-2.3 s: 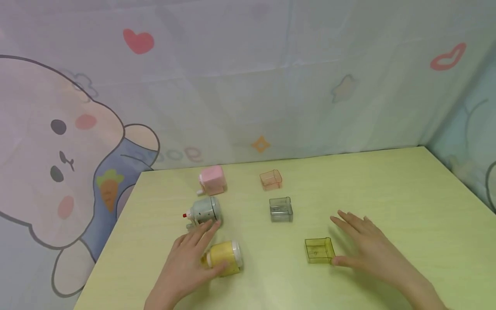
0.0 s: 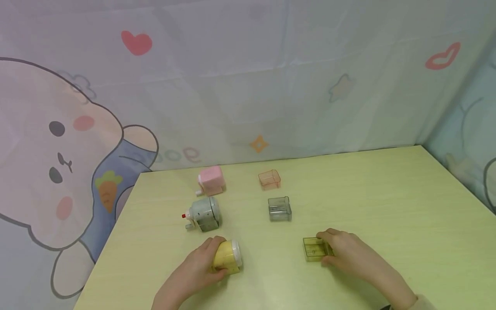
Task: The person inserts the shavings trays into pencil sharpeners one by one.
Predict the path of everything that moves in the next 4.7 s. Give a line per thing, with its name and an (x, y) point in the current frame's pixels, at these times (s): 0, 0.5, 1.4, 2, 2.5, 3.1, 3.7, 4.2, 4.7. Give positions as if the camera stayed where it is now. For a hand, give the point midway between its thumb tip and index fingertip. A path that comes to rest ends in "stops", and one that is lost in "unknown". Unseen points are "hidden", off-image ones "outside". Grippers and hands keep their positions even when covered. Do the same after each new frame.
yellow pencil sharpener: (228, 257) (229, 257) (235, 255) (239, 254) (242, 254) (245, 253) (249, 252) (254, 251) (257, 251)
clear yellow shavings tray: (317, 249) (315, 249) (309, 251) (307, 251) (302, 251) (298, 251) (294, 251) (293, 251) (290, 251)
right hand: (320, 241) (319, 243) (313, 244) (312, 243) (308, 244) (304, 244) (300, 244) stops

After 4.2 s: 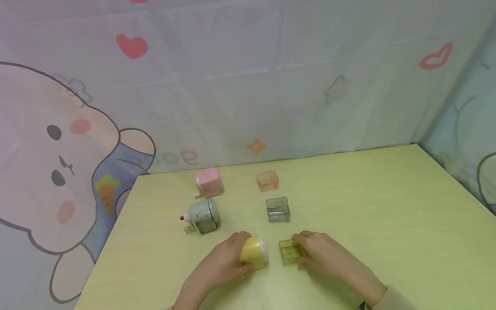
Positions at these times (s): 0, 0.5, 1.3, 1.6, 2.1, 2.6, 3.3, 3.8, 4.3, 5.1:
yellow pencil sharpener: (253, 252) (256, 252) (261, 251) (263, 251) (266, 251) stops
left hand: (259, 245) (261, 245) (266, 245) (269, 244) stops
right hand: (298, 245) (295, 245) (292, 247) (291, 247) (286, 248) (286, 248) (285, 248) (285, 246) (284, 248) (281, 248)

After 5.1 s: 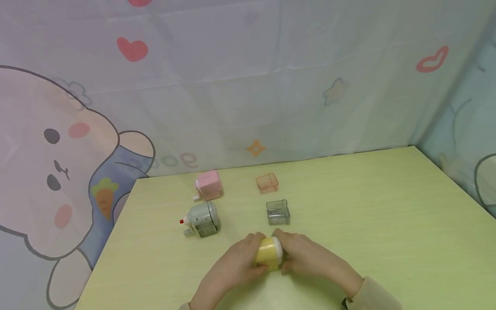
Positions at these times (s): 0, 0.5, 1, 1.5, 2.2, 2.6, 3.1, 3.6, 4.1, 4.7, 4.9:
left hand: (271, 247) (271, 247) (271, 247) (271, 248) (274, 246) (272, 244) (255, 225) (237, 212) (225, 208) stops
right hand: (282, 251) (281, 251) (280, 251) (277, 249) (278, 249) (280, 245) (287, 229) (284, 215) (283, 207) stops

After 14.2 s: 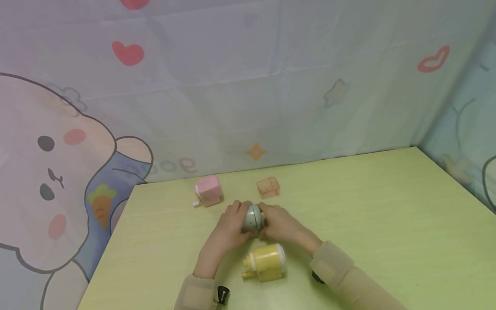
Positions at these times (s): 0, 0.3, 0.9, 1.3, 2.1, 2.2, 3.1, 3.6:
left hand: (258, 214) (258, 214) (258, 215) (259, 215) (260, 213) (261, 213) (246, 191) (232, 187)
right hand: (263, 219) (262, 219) (262, 220) (262, 220) (261, 219) (261, 219) (270, 204) (275, 192)

